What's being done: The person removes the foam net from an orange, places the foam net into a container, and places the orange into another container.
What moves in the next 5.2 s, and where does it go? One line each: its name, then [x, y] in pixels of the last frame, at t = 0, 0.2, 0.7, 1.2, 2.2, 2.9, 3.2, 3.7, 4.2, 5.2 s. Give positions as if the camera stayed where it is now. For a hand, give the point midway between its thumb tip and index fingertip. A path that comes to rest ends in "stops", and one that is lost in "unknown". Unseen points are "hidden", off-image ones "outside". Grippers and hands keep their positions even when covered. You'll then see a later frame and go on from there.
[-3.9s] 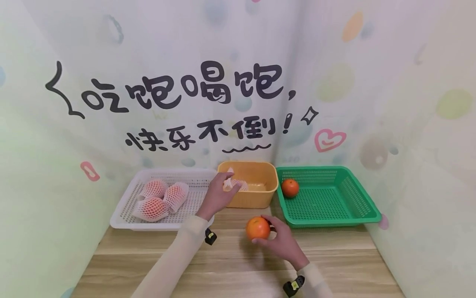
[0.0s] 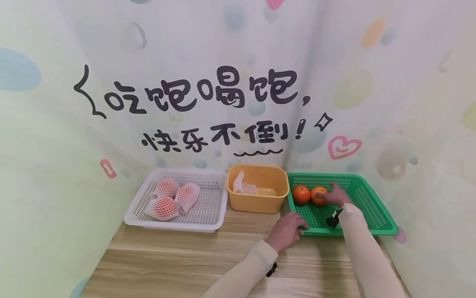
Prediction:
white foam net: [187, 197] [187, 197] [187, 197] [187, 197] [187, 197] [189, 196] [190, 196] [192, 195] [192, 194] [195, 192]
left hand: [303, 229] [304, 230] [305, 230] [301, 225] [249, 190] [211, 180] [202, 186] [190, 194] [189, 194] [195, 190]
right hand: [322, 188] [322, 186] [318, 184] [309, 193] [295, 223] stops

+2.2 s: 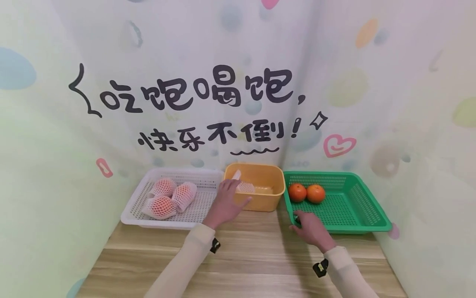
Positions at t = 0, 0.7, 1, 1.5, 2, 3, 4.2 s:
orange: [184, 196] [185, 195] [186, 195] [187, 194] [188, 193] [192, 191] [226, 195]
white foam net: [184, 196] [186, 195] [187, 195] [188, 194] [189, 193] [192, 191] [227, 195]
left hand: [245, 189] [208, 179] [199, 184] [187, 193] [186, 193] [192, 189] [223, 194]
right hand: [291, 221] [290, 223] [290, 223] [291, 222] [290, 223] [290, 222] [283, 210]

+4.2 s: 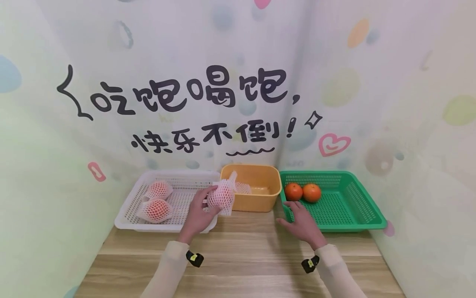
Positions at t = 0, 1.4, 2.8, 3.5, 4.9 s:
orange: [222, 197] [246, 227] [247, 235] stops
white foam net: [222, 197] [245, 227] [246, 233] stops
left hand: [219, 196] [240, 225] [242, 228] [243, 232] [245, 232]
right hand: [280, 210] [247, 223] [248, 226] [246, 230] [253, 229]

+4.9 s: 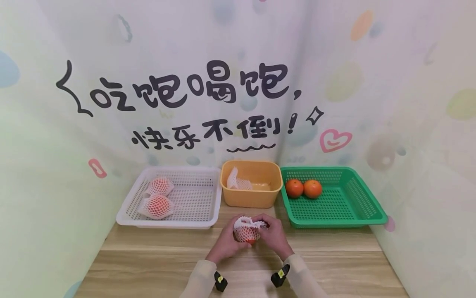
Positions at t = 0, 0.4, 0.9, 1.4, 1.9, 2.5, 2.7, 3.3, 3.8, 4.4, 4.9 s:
orange: [246, 233] [246, 233] [246, 233] [247, 233] [246, 233] [247, 233] [247, 233] [246, 231] [252, 223] [257, 221] [273, 210]
white foam net: [247, 228] [248, 222] [254, 205] [267, 179] [273, 170] [273, 176] [262, 183] stops
left hand: [246, 228] [245, 228] [247, 232] [248, 233] [248, 233] [248, 233] [248, 232] [247, 229] [253, 222] [257, 220] [263, 223]
right hand: [254, 225] [253, 218] [258, 199] [270, 175] [276, 166] [274, 171] [274, 171] [273, 181] [267, 204] [260, 218] [274, 206]

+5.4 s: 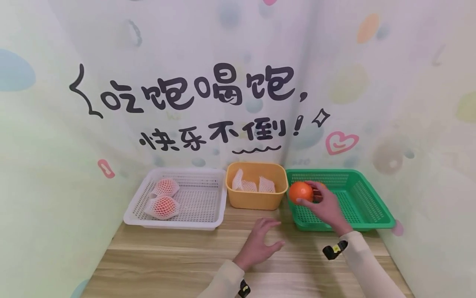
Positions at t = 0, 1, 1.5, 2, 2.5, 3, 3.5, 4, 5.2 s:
orange: [301, 194] [333, 180] [337, 184] [336, 190] stops
left hand: [282, 232] [303, 224] [303, 225] [302, 224] [302, 225] [302, 225] [302, 225] [302, 226] [251, 203]
right hand: [300, 191] [330, 176] [336, 182] [334, 187] [333, 188] [334, 184] [331, 182] [321, 185] [292, 217]

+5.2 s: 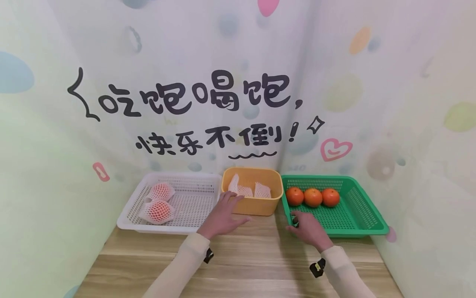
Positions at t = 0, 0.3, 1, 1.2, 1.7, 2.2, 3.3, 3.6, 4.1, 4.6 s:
orange in white foam net: [161, 192] [161, 192] [161, 192] [162, 191] [164, 188] [165, 189] [178, 181] [191, 185] [210, 194] [228, 206]
left hand: [246, 207] [226, 201] [183, 183] [176, 182] [166, 189] [163, 191] [183, 179] [193, 184] [210, 193] [227, 206]

